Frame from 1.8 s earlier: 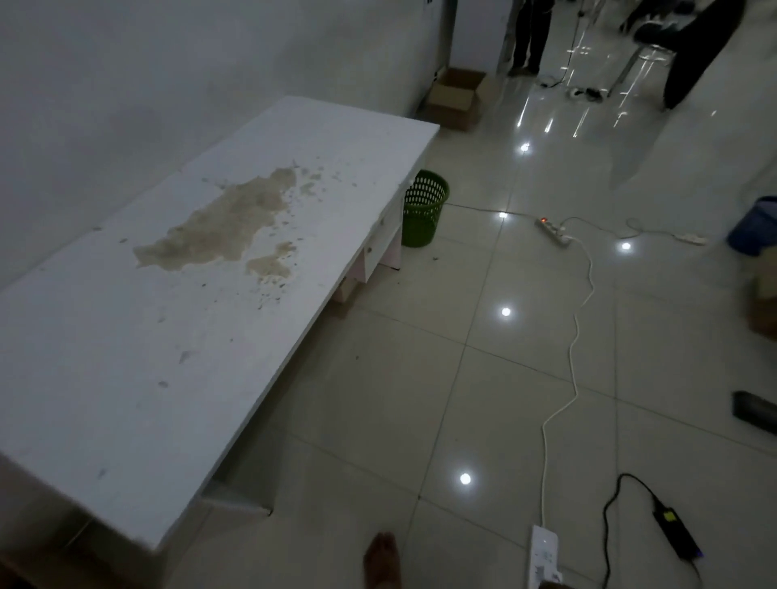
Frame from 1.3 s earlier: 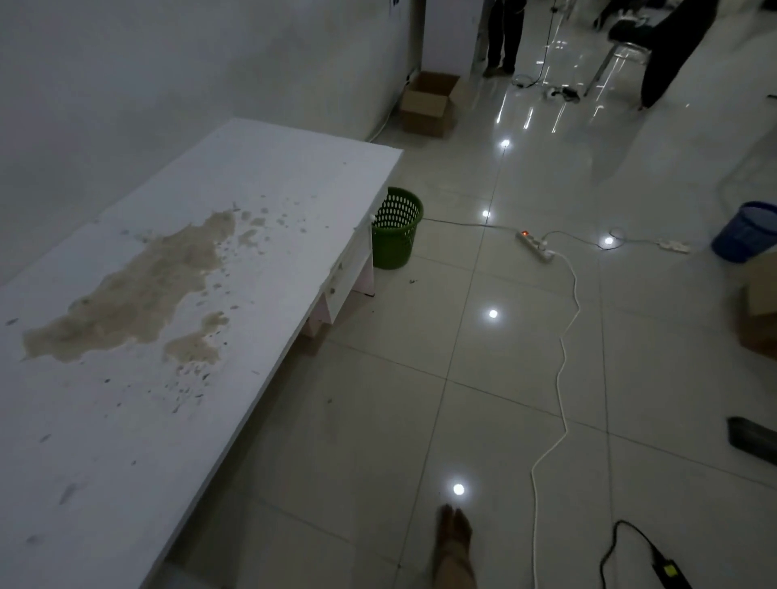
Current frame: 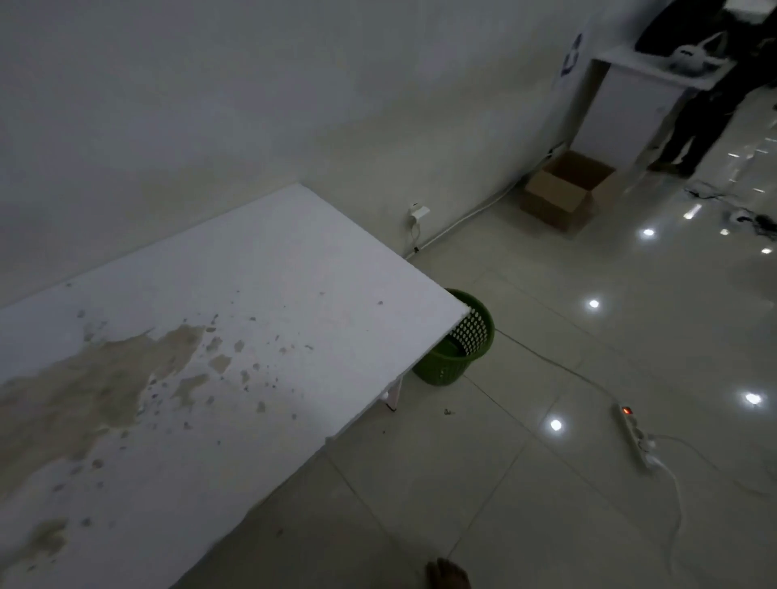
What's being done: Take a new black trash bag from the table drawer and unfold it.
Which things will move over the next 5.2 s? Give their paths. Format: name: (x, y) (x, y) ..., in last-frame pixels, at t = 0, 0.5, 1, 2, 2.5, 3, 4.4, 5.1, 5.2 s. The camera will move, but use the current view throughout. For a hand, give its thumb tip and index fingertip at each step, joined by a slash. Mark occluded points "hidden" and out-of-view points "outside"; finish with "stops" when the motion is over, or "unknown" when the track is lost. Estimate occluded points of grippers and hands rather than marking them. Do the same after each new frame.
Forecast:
empty black trash bag: hidden hidden hidden (416, 403) (380, 397) (299, 439) (502, 370) (674, 244) (663, 252)
white desk drawer: (359, 401) (359, 401) (374, 409) (418, 431) (423, 412) hidden hidden (423, 381) (423, 381)

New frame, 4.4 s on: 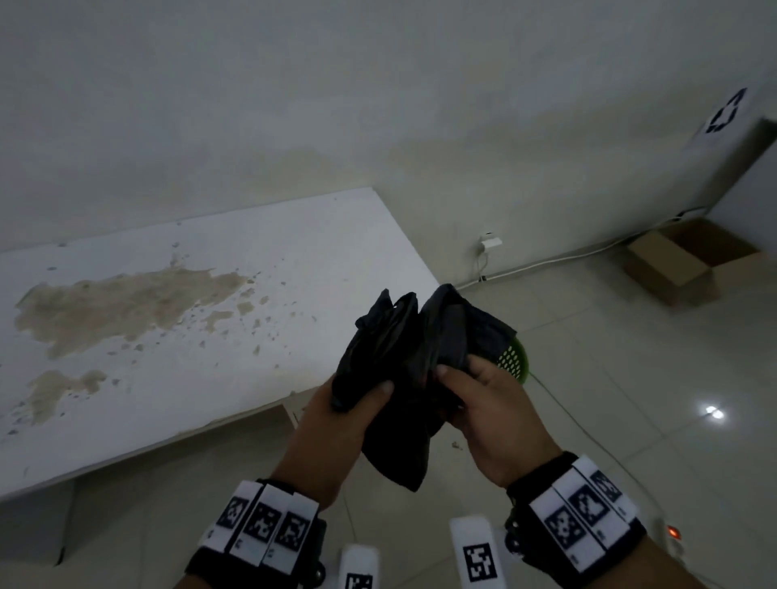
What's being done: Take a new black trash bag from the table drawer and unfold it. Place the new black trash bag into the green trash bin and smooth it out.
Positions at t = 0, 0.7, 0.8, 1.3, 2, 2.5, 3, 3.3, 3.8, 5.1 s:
empty black trash bag: (413, 364) (649, 304) (645, 313) (647, 292) (601, 205) (569, 271) (530, 346) (510, 374) (494, 355) (485, 359)
left hand: (391, 382)/(389, 357) (630, 296)/(634, 307) (618, 293)/(628, 315) (611, 269)/(631, 271) (539, 178)/(553, 181) (540, 259)/(551, 268) (492, 343)/(494, 339) (479, 369)/(487, 362) (462, 342)/(447, 324) (452, 377)/(454, 384)
right hand: (441, 369)/(425, 358) (658, 312)/(636, 318) (656, 319)/(643, 322) (654, 258)/(656, 275) (682, 187)/(669, 183) (603, 278)/(595, 265) (546, 327)/(542, 331) (535, 349)/(524, 350) (530, 320)/(518, 315) (524, 358)/(527, 365)

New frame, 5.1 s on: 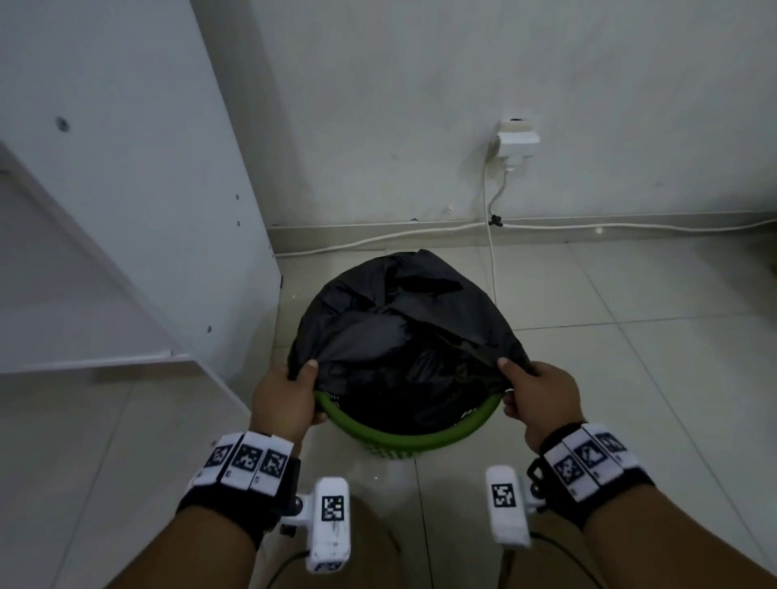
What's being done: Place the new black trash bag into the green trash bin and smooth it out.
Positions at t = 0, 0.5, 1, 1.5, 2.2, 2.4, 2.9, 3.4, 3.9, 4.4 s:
empty black trash bag: (407, 340) (397, 321) (396, 357) (400, 366) (401, 359) (404, 378) (407, 394) (413, 372) (410, 367) (407, 358)
left hand: (313, 360)/(320, 377) (300, 349)/(303, 347) (279, 385)/(302, 380) (289, 358)/(306, 366) (300, 302)/(330, 319) (332, 376)/(340, 353) (345, 438)/(339, 361) (358, 393)/(345, 367) (330, 383)/(330, 375) (361, 396)/(355, 391)
right hand: (503, 362)/(505, 383) (502, 351)/(484, 342) (502, 376)/(470, 371) (516, 348)/(506, 368) (491, 308)/(482, 339) (486, 359)/(478, 358) (491, 357)/(490, 367) (486, 374)/(486, 381) (474, 381)/(480, 365) (472, 391)/(457, 400)

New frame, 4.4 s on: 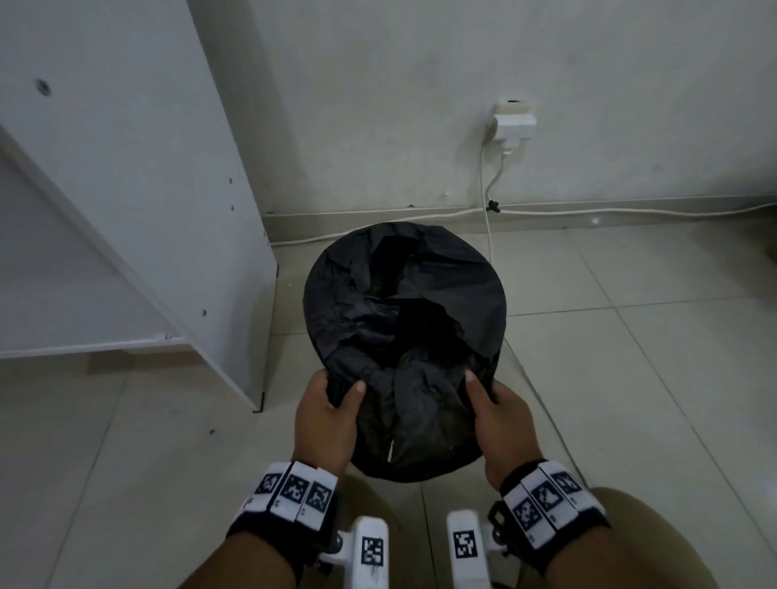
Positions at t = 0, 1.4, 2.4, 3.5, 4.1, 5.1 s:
empty black trash bag: (404, 340) (399, 335) (399, 318) (388, 310) (390, 310) (384, 303)
left hand: (358, 378)/(352, 374) (362, 400)/(353, 388) (399, 421)/(404, 403) (361, 389)/(353, 387) (362, 396)/(370, 387) (383, 384)/(393, 385)
right hand: (470, 371)/(455, 380) (438, 400)/(462, 421) (393, 417)/(390, 398) (428, 393)/(422, 409) (425, 400)/(426, 398) (393, 388)/(379, 399)

